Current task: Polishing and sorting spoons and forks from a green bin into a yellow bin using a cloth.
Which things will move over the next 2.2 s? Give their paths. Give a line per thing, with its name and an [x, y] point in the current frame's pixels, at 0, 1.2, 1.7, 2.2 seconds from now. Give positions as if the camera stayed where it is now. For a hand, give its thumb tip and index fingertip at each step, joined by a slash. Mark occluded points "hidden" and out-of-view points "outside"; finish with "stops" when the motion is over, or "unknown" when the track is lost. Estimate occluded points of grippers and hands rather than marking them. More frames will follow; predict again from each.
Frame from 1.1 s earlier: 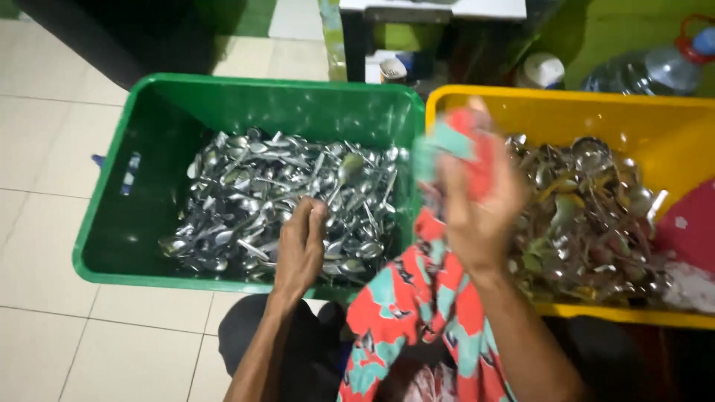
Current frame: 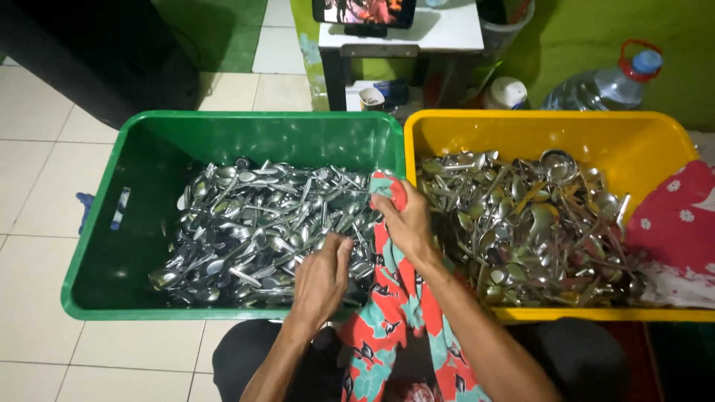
metal spoon: hidden [335, 198] [357, 203] [379, 209]
left hand: [348, 244]/[348, 254] [326, 232]/[345, 245] [340, 229]/[337, 227] [372, 251]/[372, 230]
right hand: [375, 199]/[379, 188] [382, 203]/[374, 199] [375, 221]/[377, 209] [397, 210]/[381, 191]

